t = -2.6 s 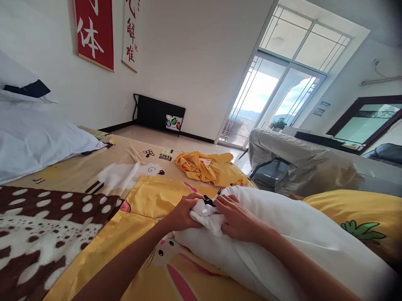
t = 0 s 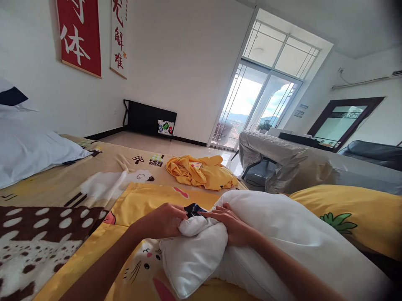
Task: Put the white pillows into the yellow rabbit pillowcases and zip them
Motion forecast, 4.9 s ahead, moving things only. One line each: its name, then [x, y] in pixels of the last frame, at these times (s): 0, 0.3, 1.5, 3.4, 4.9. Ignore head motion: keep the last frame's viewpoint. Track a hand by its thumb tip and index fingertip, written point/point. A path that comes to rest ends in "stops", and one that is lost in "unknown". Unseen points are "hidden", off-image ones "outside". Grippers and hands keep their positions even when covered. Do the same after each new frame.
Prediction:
white pillow: [276, 242] [275, 244] [260, 235] [302, 246] [297, 256]
yellow rabbit pillowcase: [148, 259] [148, 259] [148, 259] [139, 279] outside
left hand: [182, 233]/[188, 227] [164, 211]/[169, 211] [173, 207]/[172, 209] outside [181, 275]/[174, 271]
right hand: [216, 243]/[200, 214] [218, 240]/[202, 222] [221, 234]/[214, 228] [210, 214]/[199, 205] [189, 255]/[176, 211]

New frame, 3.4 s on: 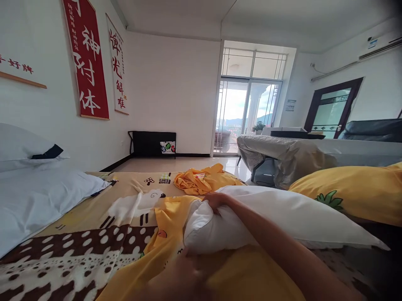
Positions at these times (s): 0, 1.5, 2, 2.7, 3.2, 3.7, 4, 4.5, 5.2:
white pillow: [276, 217] [260, 217] [262, 221] [260, 221] [261, 219] [235, 210] stops
yellow rabbit pillowcase: [166, 247] [191, 277] [174, 240] [189, 269] [200, 237] [183, 238] [183, 238] [186, 235] [192, 235]
left hand: [210, 298]/[206, 283] [196, 257]/[191, 256] [209, 264]/[206, 261] [191, 236]/[188, 237] [204, 200]/[209, 201] [152, 200]/[152, 201] [155, 210]/[153, 220] [162, 206]/[163, 205] [157, 208]/[158, 206]
right hand: [215, 214]/[206, 209] [202, 246]/[186, 213] [203, 243]/[204, 241] [213, 258]/[198, 237] [209, 213]/[209, 219] [197, 227]/[193, 226] [190, 216]/[187, 212] [196, 216]/[191, 210] [216, 216]/[220, 220]

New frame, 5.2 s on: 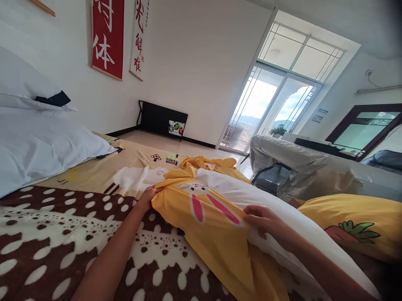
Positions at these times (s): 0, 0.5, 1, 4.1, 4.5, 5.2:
yellow rabbit pillowcase: [207, 230] [204, 222] [211, 217] [206, 220] [205, 223] [214, 221]
left hand: [166, 188]/[167, 186] [164, 193]/[162, 194] [168, 187]/[169, 187] [182, 209]/[183, 206] [192, 191]/[189, 191] unknown
right hand: [241, 218]/[244, 222] [224, 199]/[222, 194] [174, 201]/[174, 199] [201, 184]/[200, 193] [197, 185]/[196, 194] [182, 201]/[183, 203]

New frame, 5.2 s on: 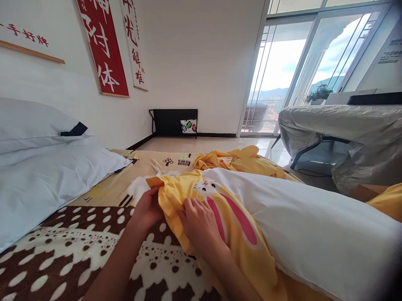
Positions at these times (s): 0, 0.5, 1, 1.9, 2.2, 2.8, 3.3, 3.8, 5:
yellow rabbit pillowcase: [223, 234] [209, 239] [204, 248] [209, 245] [210, 245] [210, 245] [207, 247] [214, 234] [205, 236]
right hand: [182, 211]/[183, 213] [197, 223]/[206, 236] [192, 203]/[195, 218] [191, 201]/[195, 213] [190, 205]/[193, 215] [196, 195]/[197, 202] [186, 201]/[190, 208] [184, 211]/[180, 204] [215, 213]/[218, 222]

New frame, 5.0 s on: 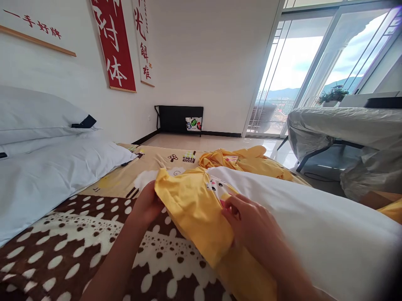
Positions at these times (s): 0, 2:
yellow rabbit pillowcase: [214, 230] [231, 225]
right hand: [223, 209]/[226, 218] [186, 218]/[182, 200]

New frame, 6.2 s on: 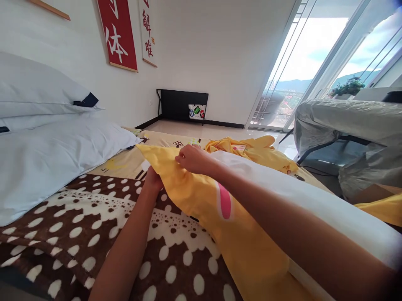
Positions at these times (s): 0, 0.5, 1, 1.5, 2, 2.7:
yellow rabbit pillowcase: [223, 222] [216, 216] [218, 215] [217, 216] [221, 214] [222, 221]
left hand: [165, 159]/[172, 154] [172, 160]/[173, 160] [173, 164]/[166, 167] [173, 155]/[174, 155] [156, 158]/[160, 154] unknown
right hand: [179, 158]/[184, 165] [174, 155]/[179, 160] [182, 145]/[185, 151] [176, 151]/[181, 156] [191, 158]/[193, 161] [228, 201]/[224, 197]

